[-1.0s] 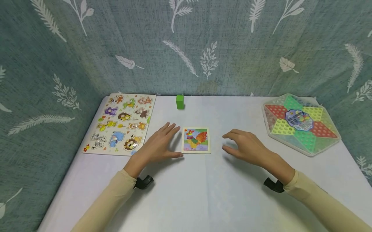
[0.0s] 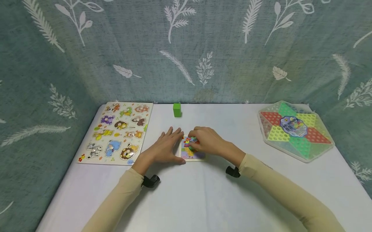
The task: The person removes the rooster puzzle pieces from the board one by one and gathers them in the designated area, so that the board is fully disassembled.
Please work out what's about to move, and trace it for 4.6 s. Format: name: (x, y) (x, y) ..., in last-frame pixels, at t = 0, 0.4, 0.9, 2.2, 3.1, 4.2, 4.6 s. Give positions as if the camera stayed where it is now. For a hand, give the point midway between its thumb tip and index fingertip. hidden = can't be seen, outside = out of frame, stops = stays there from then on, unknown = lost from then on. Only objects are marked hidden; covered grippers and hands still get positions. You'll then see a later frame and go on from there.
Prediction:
jigsaw piece with rooster head: (186, 140) hidden hidden (185, 138) (184, 137) (210, 133) (215, 135)
right hand: (184, 142) (181, 142) (182, 144) (180, 140) (178, 140) (203, 134) (209, 135)

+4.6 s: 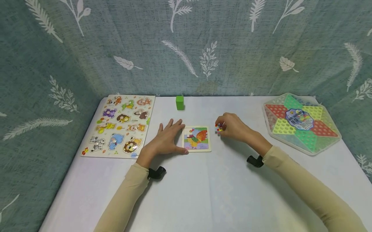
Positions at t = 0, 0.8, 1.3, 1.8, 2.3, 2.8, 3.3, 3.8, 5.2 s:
right hand: (212, 129) (212, 129) (211, 130) (203, 128) (188, 133) (182, 137) stops

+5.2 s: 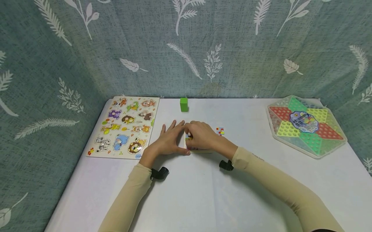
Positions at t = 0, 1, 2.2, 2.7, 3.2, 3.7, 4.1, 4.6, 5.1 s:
green and yellow jigsaw piece: (189, 139) (209, 139) (222, 140) (222, 140) hidden hidden hidden hidden (223, 140)
right hand: (184, 137) (202, 141) (214, 142) (214, 142) (205, 140) (197, 139) (190, 142) (184, 145) (184, 146)

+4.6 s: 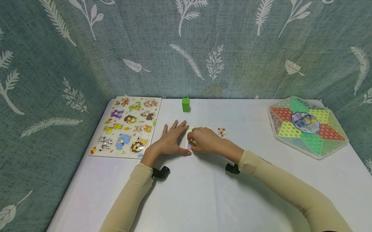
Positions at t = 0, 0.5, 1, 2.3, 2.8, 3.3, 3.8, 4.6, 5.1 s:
purple corner jigsaw piece: (190, 146) (190, 146) (190, 146) (191, 144) (195, 141) (208, 140) (220, 141) (225, 152) (224, 154)
right hand: (186, 145) (186, 146) (186, 146) (184, 146) (188, 142) (199, 142) (212, 143) (217, 153) (217, 154)

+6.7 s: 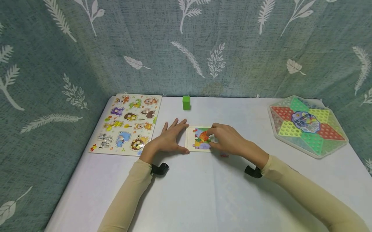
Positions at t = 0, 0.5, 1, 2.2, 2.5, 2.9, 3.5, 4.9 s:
light blue jigsaw piece: (199, 131) (199, 131) (199, 131) (196, 131) (197, 131) (199, 131) (203, 127) (233, 126)
right hand: (203, 141) (193, 136) (189, 133) (189, 134) (191, 133) (195, 133) (196, 129) (225, 128)

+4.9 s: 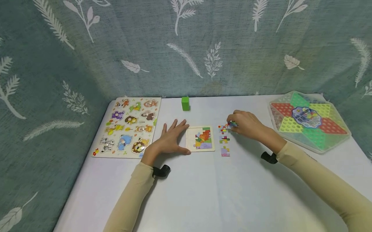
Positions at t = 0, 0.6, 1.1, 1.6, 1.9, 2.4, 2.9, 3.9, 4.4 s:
right hand: (224, 127) (224, 129) (226, 130) (227, 130) (227, 130) (223, 127) (209, 127) (191, 138) (191, 140)

